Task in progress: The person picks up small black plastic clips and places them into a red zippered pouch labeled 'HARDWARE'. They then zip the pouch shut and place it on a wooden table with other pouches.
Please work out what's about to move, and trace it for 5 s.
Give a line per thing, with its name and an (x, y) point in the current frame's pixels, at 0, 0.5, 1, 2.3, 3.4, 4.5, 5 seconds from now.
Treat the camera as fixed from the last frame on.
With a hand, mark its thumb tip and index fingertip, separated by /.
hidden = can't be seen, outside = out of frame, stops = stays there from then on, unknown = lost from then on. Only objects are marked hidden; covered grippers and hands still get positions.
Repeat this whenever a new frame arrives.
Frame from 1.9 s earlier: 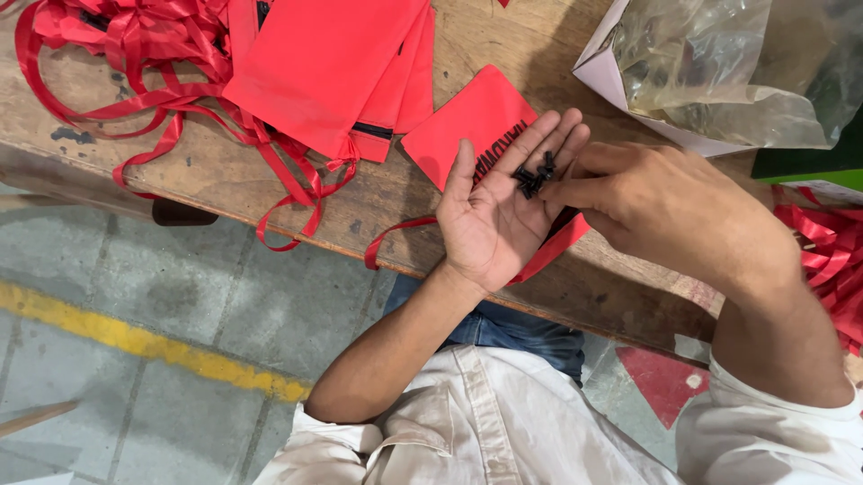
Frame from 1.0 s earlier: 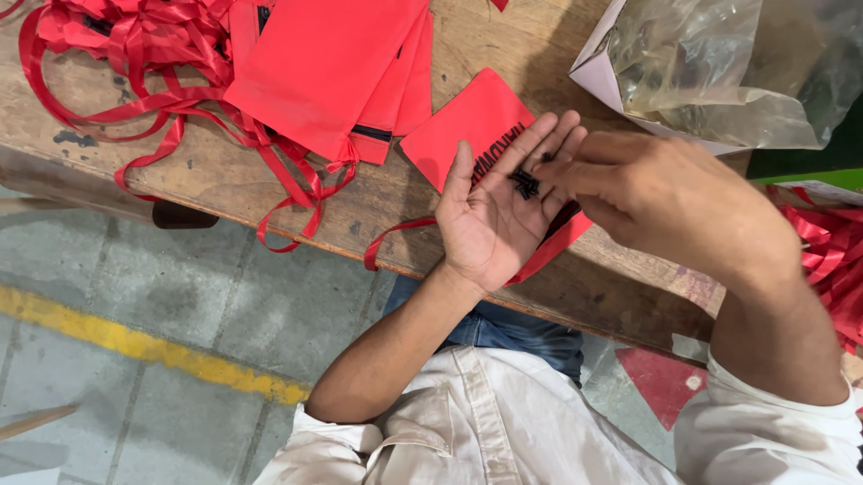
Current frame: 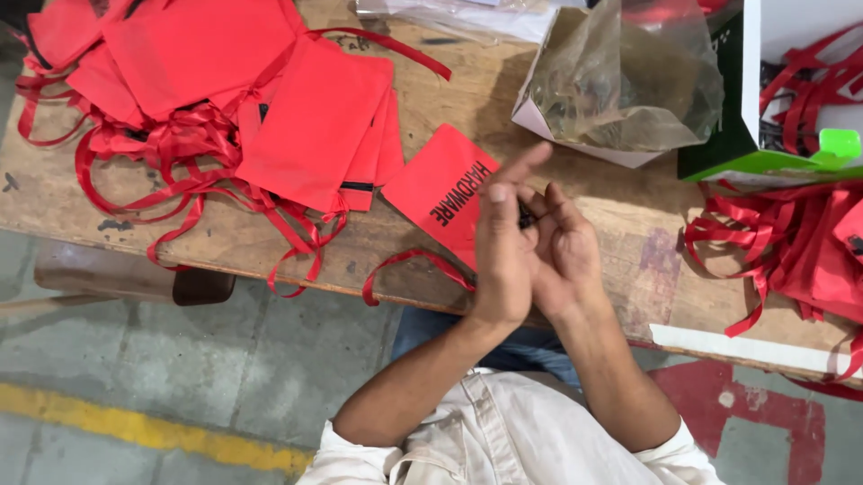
red HARDWARE zip pouch: (456, 195) (454, 206) (454, 205) (470, 203) (498, 187) (507, 211) (511, 198)
bunch of small black clips: (526, 216) (563, 224) (570, 231) (532, 253) hidden hidden hidden
left hand: (500, 193)/(539, 158) (512, 258)/(502, 227) (499, 242)/(490, 239) (504, 238)/(493, 234) (487, 201)/(476, 196) (535, 245)/(523, 237) (531, 229)/(520, 222)
right hand: (560, 191)/(524, 186) (659, 206)/(555, 187) (671, 217)/(563, 197) (603, 216)/(521, 227) (590, 217)/(514, 196) (747, 111)/(767, 102) (820, 137)/(828, 129)

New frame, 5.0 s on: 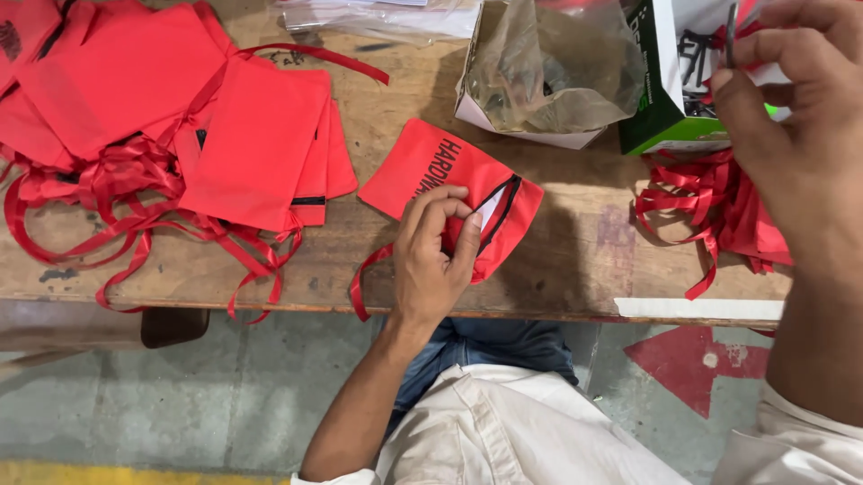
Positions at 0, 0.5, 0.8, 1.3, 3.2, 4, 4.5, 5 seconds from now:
red HARDWARE zip pouch: (456, 189) (435, 191) (429, 192) (446, 195) (474, 223) (475, 195) hidden hidden
black hex key: (731, 38) (490, 221) (464, 210) hidden hidden hidden hidden hidden
left hand: (475, 218)/(463, 212) (445, 209)/(432, 202) (444, 208)/(432, 200) (430, 197)/(424, 189) (493, 307)/(479, 242) (482, 302)/(440, 212) (434, 273)/(423, 231) (437, 263)/(427, 231)
right hand: (733, 91)/(739, 82) (519, 243)/(510, 220) (488, 229)/(479, 201) (509, 205)/(498, 187) (491, 293)/(500, 285) (529, 212)/(538, 207) unknown

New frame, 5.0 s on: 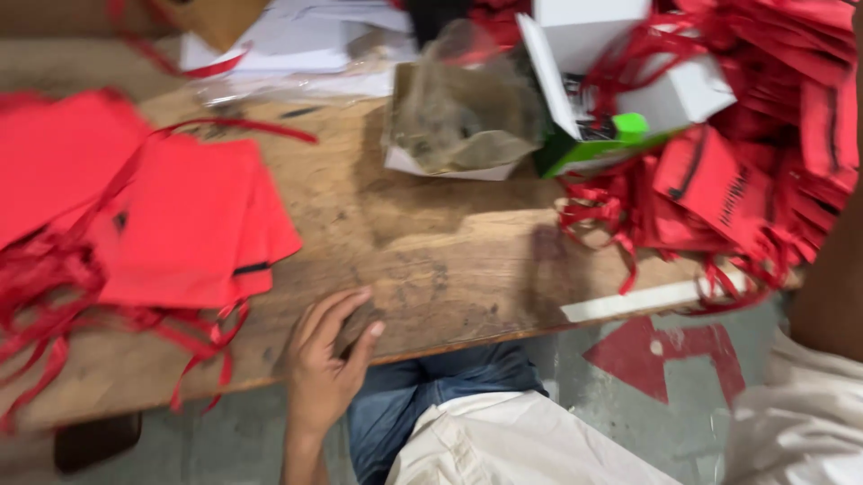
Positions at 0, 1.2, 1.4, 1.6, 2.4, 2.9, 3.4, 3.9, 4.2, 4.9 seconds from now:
red HARDWARE zip pouch: (182, 222) (217, 188) (349, 242) (364, 248) (362, 255) stops
clear plastic bag of clips: (464, 105) (464, 105) (464, 105) (464, 105) (464, 105) (462, 98) (444, 97) (466, 95) stops
left hand: (375, 322)/(360, 293) (377, 350)/(364, 329) (391, 353)/(381, 339) (389, 355)/(386, 344) (388, 340)/(382, 328) (389, 342)/(383, 329) (384, 343)/(379, 332) stops
right hand: (792, 61)/(794, 43) (297, 163)/(295, 119) (436, 255)/(426, 235) (439, 284)/(430, 263) (480, 88)/(464, 64) (516, 79)/(494, 63) (512, 105)/(494, 111) (461, 136)/(438, 141) (464, 118)/(436, 114) (453, 126)/(426, 113)

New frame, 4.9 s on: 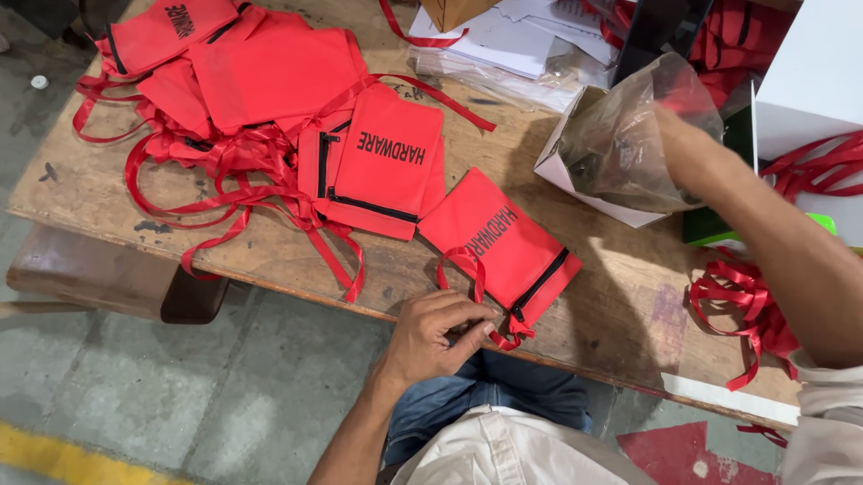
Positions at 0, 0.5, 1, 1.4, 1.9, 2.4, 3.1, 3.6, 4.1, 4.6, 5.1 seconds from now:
bunch of small black clips: hidden hidden hidden hidden hidden (518, 254) (512, 263) (518, 268) (517, 272) (515, 262) (513, 261)
clear plastic bag of clips: (634, 137) (634, 139) (628, 141) (627, 141) (613, 168) stops
left hand: (491, 325)/(491, 315) (493, 321)/(493, 311) (492, 320)/(492, 311) (492, 321)/(493, 309) (493, 242)/(531, 226) (490, 236)/(530, 218) (477, 239)/(526, 222) (473, 244)/(523, 228) (470, 246)/(520, 232) (469, 236)/(520, 218) (464, 239)/(517, 219)
right hand: (613, 164)/(592, 144) (640, 128)/(638, 109) (661, 134)/(640, 110) (654, 135)/(645, 108) (602, 211)/(585, 191) (546, 241)/(529, 224) (531, 253)/(514, 254) (531, 246)/(519, 259) (541, 241)/(532, 241) (623, 219)/(611, 200) (560, 282)/(539, 261)

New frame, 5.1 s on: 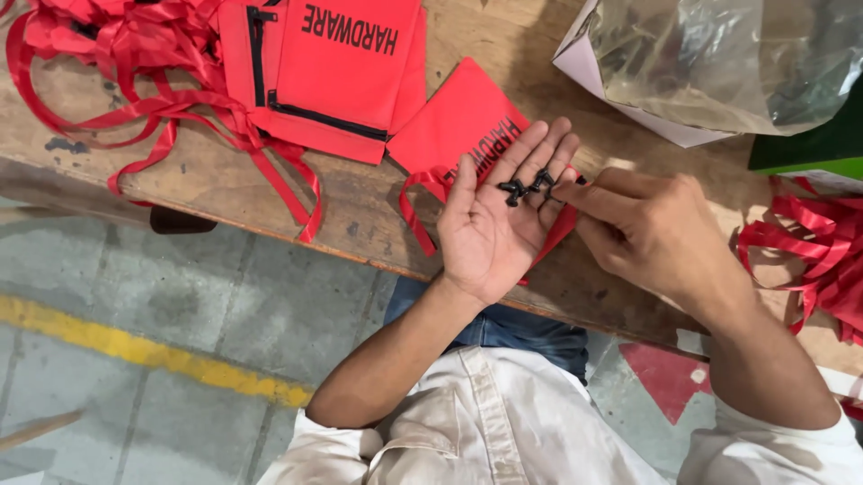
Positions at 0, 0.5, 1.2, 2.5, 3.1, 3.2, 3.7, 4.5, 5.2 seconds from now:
bunch of small black clips: (526, 186) (525, 184) (522, 188) (512, 195) (526, 188) (526, 187) (541, 185) (594, 192) (602, 193)
left hand: (458, 152)/(540, 120) (459, 152)/(540, 121) (459, 150)/(544, 121) (454, 152)/(541, 122) (453, 152)/(539, 123) (451, 151)/(540, 122) (454, 142)/(560, 100) (517, 191)/(542, 141) (526, 210)/(520, 198)
right hand: (586, 219)/(561, 191) (576, 201)/(557, 178) (566, 211)/(537, 179) (549, 231)/(514, 184) (618, 165)/(586, 143) (620, 163)/(590, 144) (660, 171)/(617, 132) (721, 177)/(589, 143) (741, 194)/(611, 143)

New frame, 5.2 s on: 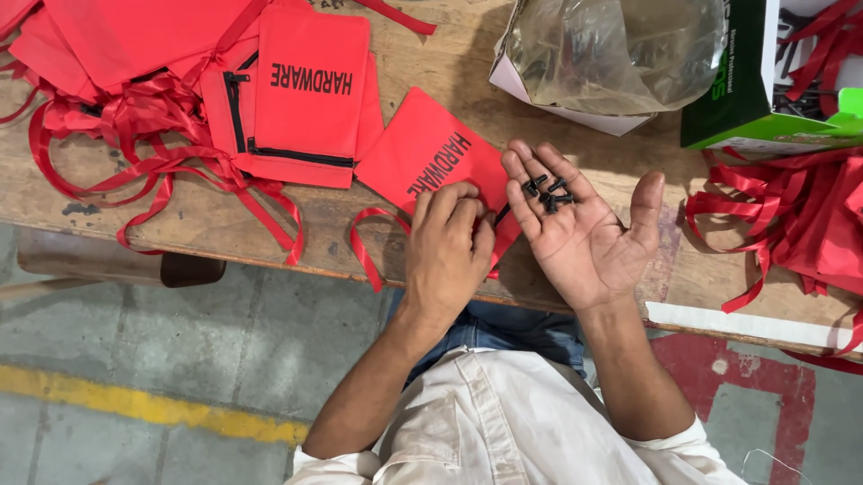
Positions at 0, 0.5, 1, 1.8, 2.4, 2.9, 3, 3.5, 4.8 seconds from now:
red HARDWARE zip pouch: (438, 168) (438, 167) (446, 175) (460, 171) (480, 142) (499, 180) (506, 179) (504, 182) (492, 188)
bunch of small black clips: (547, 193) (547, 197) (581, 203) (518, 211) hidden hidden hidden hidden hidden
left hand: (488, 218)/(480, 208) (492, 218)/(485, 204) (497, 231)/(482, 197) (493, 209)/(483, 197) (455, 156)/(444, 144) (474, 178)/(467, 170) (485, 184)/(479, 174) (486, 193)/(477, 188) (483, 267)/(490, 234)
right hand: (666, 174)/(544, 149) (660, 174)/(539, 152) (692, 184)/(576, 157) (580, 168)/(511, 186) (596, 104)/(471, 113) (855, 20)/(842, 10) (779, 61)/(795, 41) outside (523, 291)/(515, 261)

